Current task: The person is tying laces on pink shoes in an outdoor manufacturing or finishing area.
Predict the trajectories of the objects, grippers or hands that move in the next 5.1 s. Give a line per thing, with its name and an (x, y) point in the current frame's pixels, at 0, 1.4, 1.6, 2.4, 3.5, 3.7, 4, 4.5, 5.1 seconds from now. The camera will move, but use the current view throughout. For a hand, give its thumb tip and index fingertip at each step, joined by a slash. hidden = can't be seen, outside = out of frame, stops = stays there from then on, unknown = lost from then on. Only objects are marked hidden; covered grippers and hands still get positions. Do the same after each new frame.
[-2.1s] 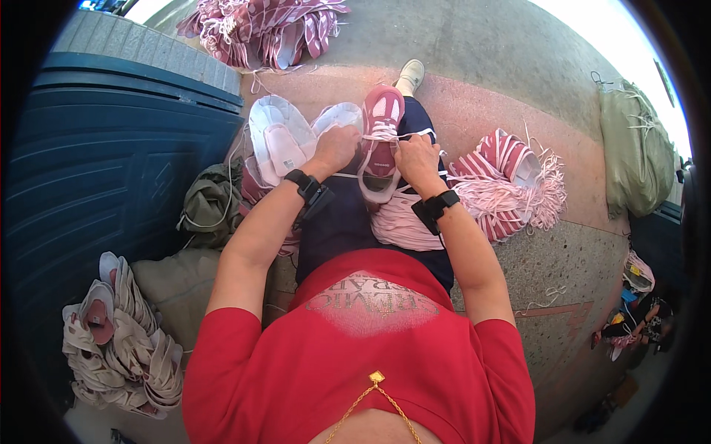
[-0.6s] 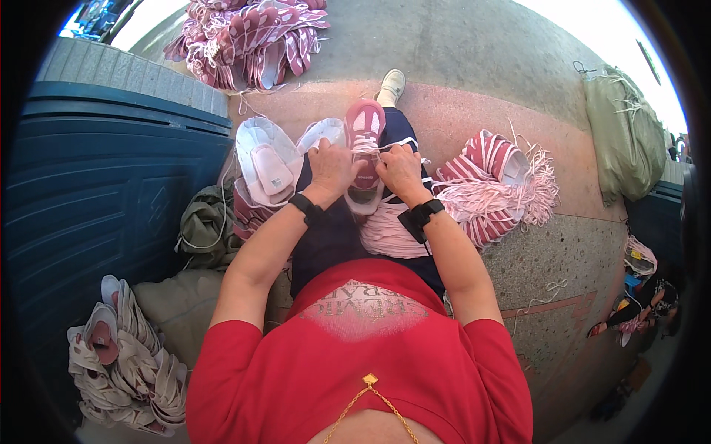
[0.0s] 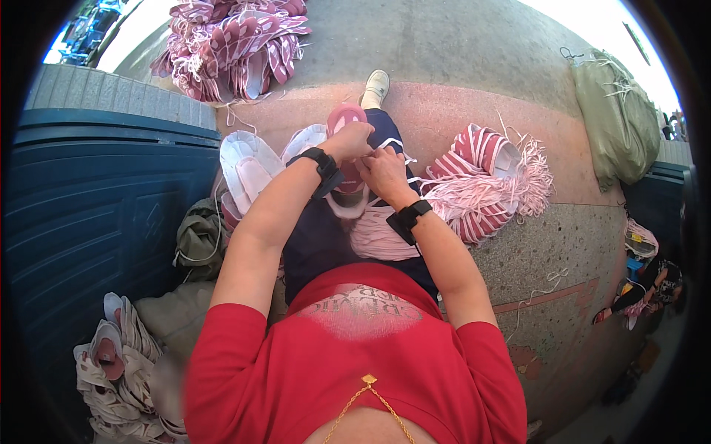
pale pink shoelace: (372, 150) hidden (451, 158) (349, 152) (442, 141) (444, 151) (365, 146) (313, 153) (348, 153)
left hand: (366, 147)/(371, 132) (361, 147)/(360, 141) (347, 151)/(343, 146) (316, 160)/(316, 157) (330, 142)/(327, 146) (345, 146)/(341, 153) (299, 113)/(291, 145) (145, 106)/(155, 101) (338, 165)/(336, 165)

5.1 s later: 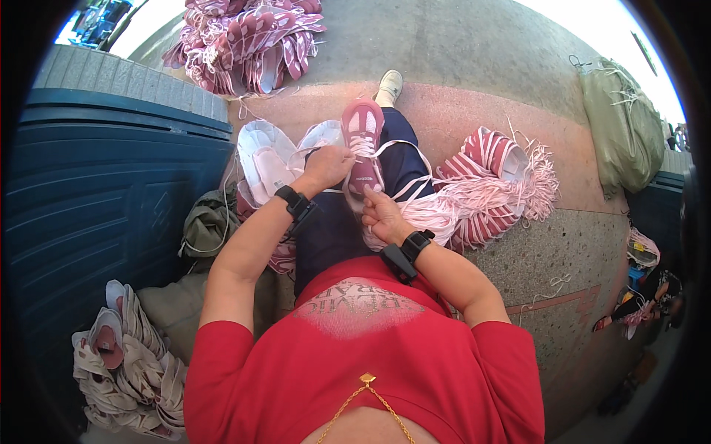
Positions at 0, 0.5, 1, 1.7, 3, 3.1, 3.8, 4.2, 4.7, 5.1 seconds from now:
left hand: (353, 160)/(350, 160) (359, 162)/(358, 161) (360, 158)/(361, 148) (362, 162)/(362, 150) (362, 195)/(363, 190) (360, 195)/(362, 188) (354, 158)/(354, 142) (292, 139)/(296, 127) (160, 213)/(159, 208) (341, 147)/(335, 144)
right hand: (365, 187)/(369, 195) (364, 187)/(368, 196) (364, 188)/(369, 196) (369, 164)/(368, 155) (367, 160)/(367, 154) (363, 163)/(363, 155) (360, 161)/(363, 151) (408, 148)/(404, 137) (521, 208)/(522, 211) (380, 163)/(376, 152)

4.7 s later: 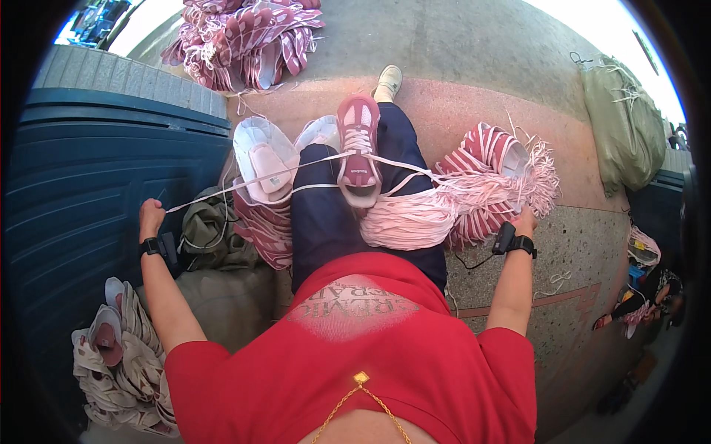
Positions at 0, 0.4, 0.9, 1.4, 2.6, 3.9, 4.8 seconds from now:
left hand: (158, 210)/(157, 204) (338, 141)/(333, 139) (342, 132)/(330, 147) (283, 139)/(289, 146) (335, 162)/(334, 160) (345, 166)/(341, 157) (381, 128)/(377, 112)
right hand: (522, 205)/(523, 207) (378, 158)/(374, 147) (389, 137)/(387, 125) (439, 115)/(431, 114) (379, 157)/(377, 157) (382, 165)/(384, 163) (375, 160)/(372, 153)

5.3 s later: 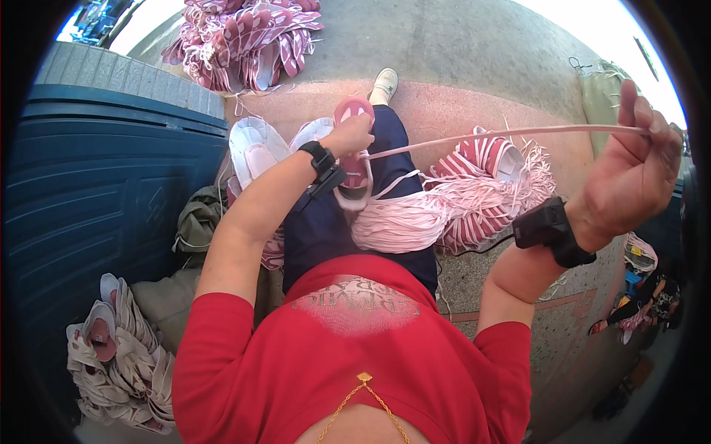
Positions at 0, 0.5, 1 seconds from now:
pale pink shoelace: (444, 140) (367, 153) (359, 151)
left hand: (367, 138)/(364, 130) (336, 155)/(341, 140) (336, 153)/(333, 151)
right hand: (654, 122)/(642, 113) (415, 131)/(412, 131) (346, 167)/(348, 164)

